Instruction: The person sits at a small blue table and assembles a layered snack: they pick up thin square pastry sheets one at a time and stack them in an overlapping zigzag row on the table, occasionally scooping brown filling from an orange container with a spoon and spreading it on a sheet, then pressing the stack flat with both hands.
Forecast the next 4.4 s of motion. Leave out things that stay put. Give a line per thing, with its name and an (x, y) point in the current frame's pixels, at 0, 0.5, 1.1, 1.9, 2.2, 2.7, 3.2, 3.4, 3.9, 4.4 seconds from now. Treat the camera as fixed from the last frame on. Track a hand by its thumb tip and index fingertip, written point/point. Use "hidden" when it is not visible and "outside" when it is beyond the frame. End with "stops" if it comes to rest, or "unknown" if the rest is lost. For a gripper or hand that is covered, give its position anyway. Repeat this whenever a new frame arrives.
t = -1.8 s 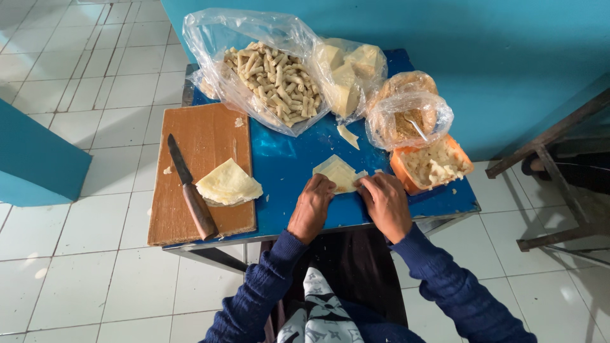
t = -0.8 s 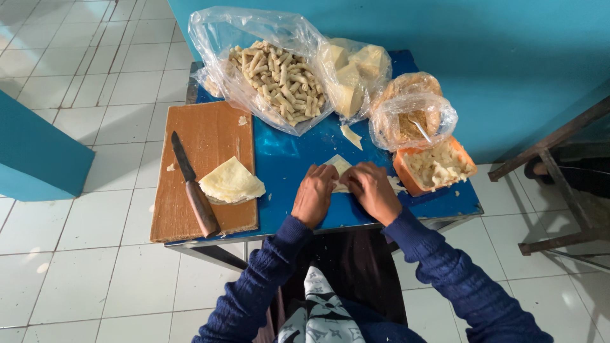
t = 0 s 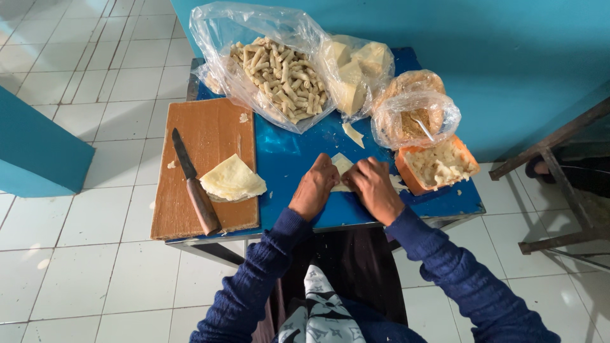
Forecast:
white plastic spoon: hidden (424, 128) (424, 128) (421, 125) (418, 127) (426, 129) (369, 158) (354, 174) (359, 179) (436, 118)
thin pastry sheet: (341, 168) (342, 165) (339, 154) hidden hidden hidden hidden hidden hidden hidden
thin pastry sheet: (340, 187) (340, 187) (340, 187) (340, 187) (340, 187) (340, 187) (340, 187) (340, 187) (340, 187) (346, 174)
left hand: (336, 182)/(335, 179) (334, 197)/(335, 180) (341, 205)/(346, 187) (343, 202)/(347, 188) (329, 189)/(318, 180) (326, 188)/(316, 180) (327, 188)/(323, 179) (325, 182)/(321, 174) (330, 179)/(328, 171) (337, 192)/(333, 173)
right hand: (349, 182)/(345, 176) (356, 180)/(340, 164) (335, 153)/(334, 131) (423, 128)/(426, 127) (431, 127)/(427, 128) (439, 130)/(438, 128) (387, 160)/(381, 157) (371, 172)/(366, 170) (373, 184)/(369, 178) (451, 124)/(456, 124)

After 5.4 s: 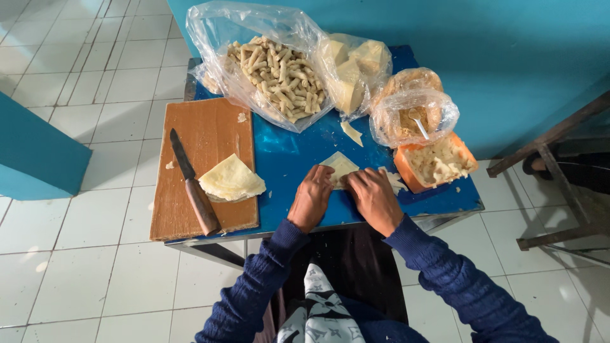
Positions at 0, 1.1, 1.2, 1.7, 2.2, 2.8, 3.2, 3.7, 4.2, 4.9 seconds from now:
left hand: (331, 185)/(332, 170) (343, 195)/(339, 182) (343, 195)/(339, 182) (343, 195)/(340, 181) (343, 195)/(340, 181) (335, 176)/(337, 173) (339, 182)/(336, 174) (336, 176)/(336, 170) (336, 181)/(334, 171) (333, 189)/(337, 174)
right hand: (355, 186)/(349, 179) (363, 176)/(365, 174) (362, 177)/(361, 170) (358, 190)/(350, 169) (350, 186)/(346, 180) (348, 178)/(347, 174) (344, 180)/(347, 172) (344, 174)/(346, 168) (352, 174)/(347, 169) (359, 169)/(345, 150)

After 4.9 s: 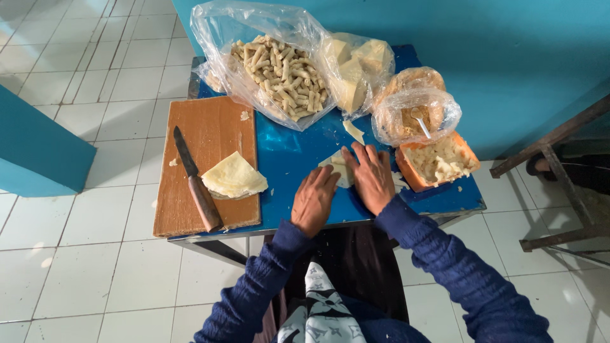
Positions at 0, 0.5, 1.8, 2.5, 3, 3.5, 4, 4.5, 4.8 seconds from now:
white plastic spoon: (422, 126) (422, 126) (421, 123) (423, 127) (395, 139) (355, 170) (413, 131) (430, 125) (430, 125)
left hand: (335, 188)/(339, 173) (336, 190)/(339, 175) (326, 180)/(318, 173) (326, 175)/(324, 174) (327, 175)/(322, 169) (329, 175)/(325, 166) (335, 178)/(331, 166) (338, 187)/(341, 165) (346, 188)/(352, 165)
right hand: (361, 168)/(347, 149) (350, 156)/(341, 134) (420, 126)/(428, 130) (433, 126)/(434, 124) (417, 145)/(409, 140) (370, 168)/(369, 167) (428, 137)/(431, 141) (359, 176)/(365, 170) (359, 173)/(365, 165)

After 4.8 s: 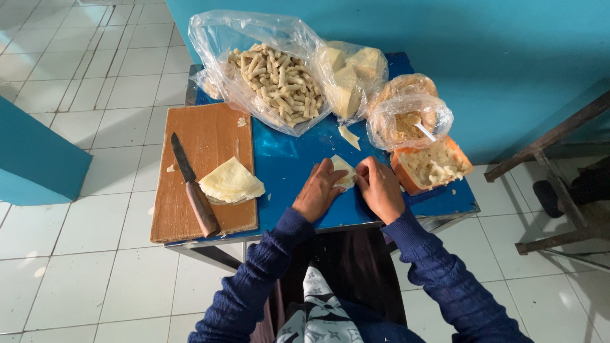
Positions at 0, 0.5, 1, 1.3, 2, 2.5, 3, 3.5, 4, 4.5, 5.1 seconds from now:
left hand: (343, 192)/(348, 170) (344, 193)/(346, 169) (339, 195)/(336, 177) (334, 171)/(334, 169) (337, 180)/(336, 172) (332, 173)/(332, 168) (330, 175)/(331, 169) (328, 176)/(330, 172) (327, 176)/(331, 171) (326, 174)/(331, 170) (334, 176)/(336, 167)
right hand: (355, 178)/(361, 170) (354, 175)/(354, 166) (354, 180)/(351, 177) (348, 170)/(349, 168) (346, 179)/(345, 174) (342, 176)/(343, 170) (345, 178)/(343, 168) (348, 178)/(343, 174) (351, 179)/(343, 174) (342, 176)/(345, 171) (345, 172)/(343, 168)

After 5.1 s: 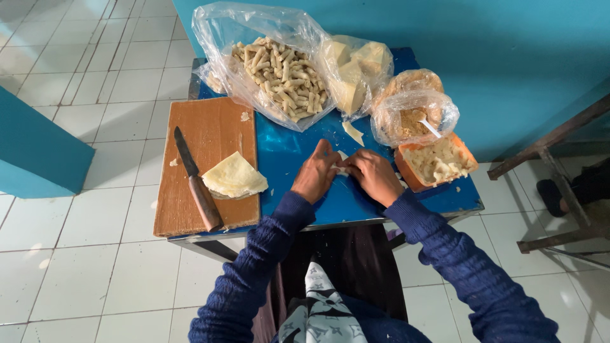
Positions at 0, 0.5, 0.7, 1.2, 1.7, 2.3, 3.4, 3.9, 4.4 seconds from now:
thin pastry sheet: (341, 164) (342, 162) (343, 163) (341, 163) (343, 163) (342, 162) (339, 154) (340, 111) hidden
left hand: (336, 172)/(339, 163) (335, 170)/(336, 165) (335, 170)/(336, 164) (334, 168)/(336, 164) (335, 169)/(337, 165) (335, 170)/(336, 164) (335, 184)/(342, 171) (337, 181)/(341, 171) (326, 162)/(318, 156)
right hand: (347, 168)/(346, 164) (360, 173)/(352, 163) (361, 176)/(354, 168) (350, 167)/(349, 163) (350, 170)/(355, 158) (350, 170)/(346, 165) (348, 156)/(338, 139) (349, 110)/(344, 86) (427, 123)/(438, 124)

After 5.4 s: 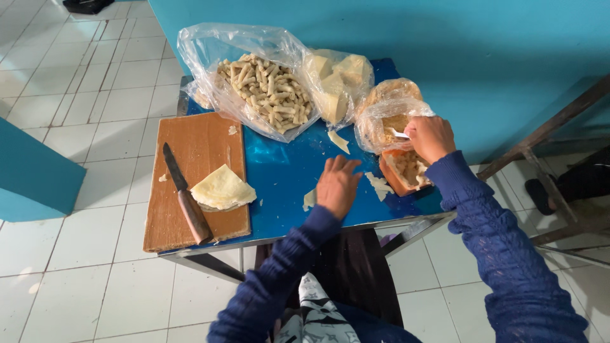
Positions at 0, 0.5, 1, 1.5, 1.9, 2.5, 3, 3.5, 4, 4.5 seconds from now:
white plastic spoon: (401, 134) (410, 130) (406, 132) (343, 191) (345, 197) (407, 130) (410, 133) (352, 176) (401, 133) (404, 128)
thin torn pastry sheet: (311, 198) (311, 198) (332, 195) (329, 195) (329, 195) (329, 195) (329, 195) (329, 195) (332, 193) (330, 189)
left hand: (360, 174)/(359, 162) (363, 172)/(363, 168) (328, 198)/(320, 185) (316, 194)/(309, 179) (315, 201)/(305, 190) (316, 202)/(309, 191) (313, 201)/(306, 190) (314, 200)/(306, 187) (322, 199)/(318, 183) (329, 204)/(322, 184)
right hand: (406, 127)/(407, 132) (425, 130)/(426, 131) (424, 134)/(423, 132) (358, 186)/(360, 185) (361, 199)/(354, 191) (427, 133)/(430, 138) (428, 131)/(425, 134) (370, 175)/(369, 174) (420, 135)/(422, 135) (347, 191)/(352, 188)

